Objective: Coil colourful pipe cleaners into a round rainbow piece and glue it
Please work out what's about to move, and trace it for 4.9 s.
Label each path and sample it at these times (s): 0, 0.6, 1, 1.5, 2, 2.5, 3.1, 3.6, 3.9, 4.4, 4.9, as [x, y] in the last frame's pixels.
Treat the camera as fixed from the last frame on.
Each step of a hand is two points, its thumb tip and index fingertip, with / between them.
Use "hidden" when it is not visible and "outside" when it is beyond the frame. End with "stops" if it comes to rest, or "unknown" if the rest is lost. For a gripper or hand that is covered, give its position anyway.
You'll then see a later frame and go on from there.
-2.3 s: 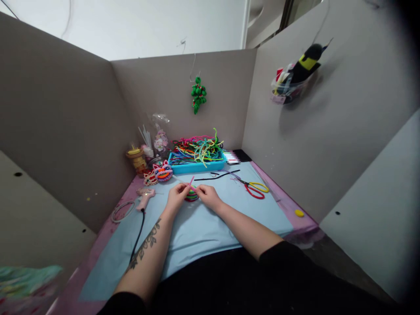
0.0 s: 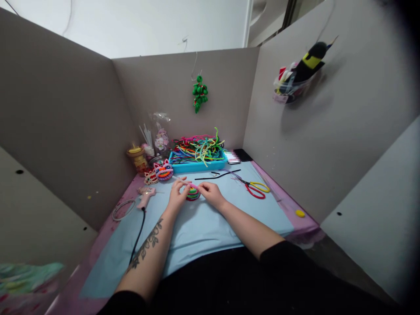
left hand: [190, 186]/[191, 184] [189, 186]/[190, 189] [188, 186]/[189, 191] [188, 185]/[189, 193] [185, 182]/[187, 183] [190, 184]/[190, 187] [190, 184]/[189, 188] [189, 184]/[188, 189] [188, 183]/[188, 188] [185, 186]/[186, 185] [189, 184]/[190, 185]

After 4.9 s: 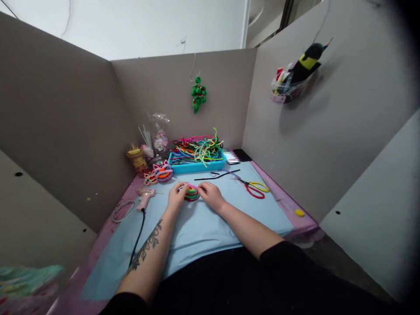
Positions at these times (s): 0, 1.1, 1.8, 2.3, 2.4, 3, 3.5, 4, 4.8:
left hand: [189, 185]/[189, 185] [185, 187]/[183, 195] [189, 184]/[189, 187] [188, 184]/[188, 189] [188, 184]/[188, 189] [187, 185]/[187, 189] [186, 184]/[187, 184] [185, 183]/[187, 188] [184, 184]/[183, 194]

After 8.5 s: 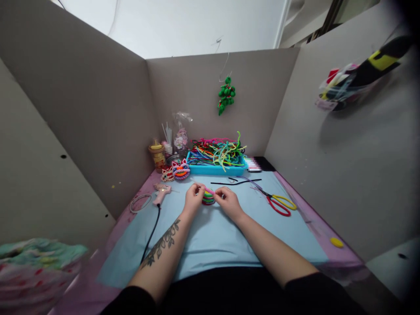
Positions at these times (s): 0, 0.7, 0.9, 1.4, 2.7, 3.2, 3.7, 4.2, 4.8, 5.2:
left hand: [206, 188]/[205, 189] [211, 190]/[211, 188] [209, 189]/[209, 188] [208, 188]/[207, 186] [209, 189]/[211, 183] [207, 187]/[209, 186] [205, 187]/[209, 183] [202, 186]/[205, 185] [204, 186]/[207, 182] [207, 188]/[209, 187]

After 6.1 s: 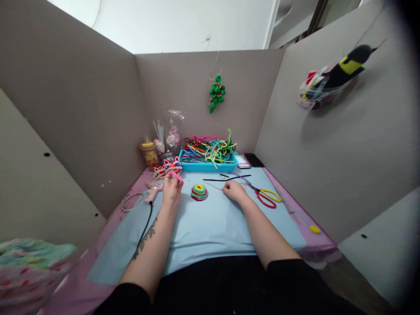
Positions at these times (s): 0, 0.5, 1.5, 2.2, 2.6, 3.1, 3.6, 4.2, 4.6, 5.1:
pink pipe cleaner: [177, 178] [201, 187] [194, 184] [194, 186] [194, 186] [193, 189] stops
thin metal rod: [217, 187] [232, 192] stops
left hand: [176, 174]/[174, 172] [199, 188]/[197, 185] [195, 186]/[194, 181] [190, 186]/[193, 183] [189, 188]/[190, 186] [188, 190]/[190, 190] [191, 191]/[191, 193] [192, 192]/[191, 193] [191, 192]/[189, 195] [192, 193]/[191, 197]
right hand: [225, 189]/[226, 191] [204, 191]/[203, 188] [198, 190]/[198, 190] stops

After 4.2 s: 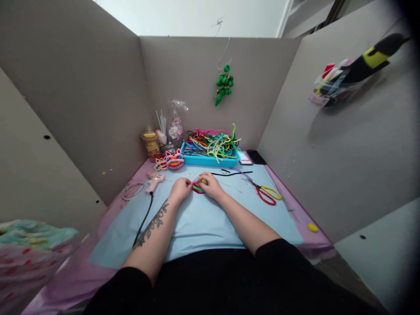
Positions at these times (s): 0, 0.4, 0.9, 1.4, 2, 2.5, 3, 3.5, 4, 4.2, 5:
left hand: [192, 184]/[191, 185] [192, 184]/[189, 187] [193, 185]/[191, 190] [186, 188]/[192, 188] [186, 189]/[192, 188] [195, 183]/[196, 180] [196, 178]/[196, 175] [198, 180]/[198, 177] [197, 178]/[199, 182] [200, 181]/[198, 175] [198, 180]/[198, 179]
right hand: [201, 183]/[197, 182] [201, 183]/[197, 182] [201, 184]/[197, 183] [201, 183]/[197, 182] [207, 183]/[198, 183] [204, 183]/[198, 182] [205, 178]/[203, 176] [203, 179]/[202, 175] [203, 181]/[202, 180] [200, 181]/[200, 180] [203, 180]/[204, 179]

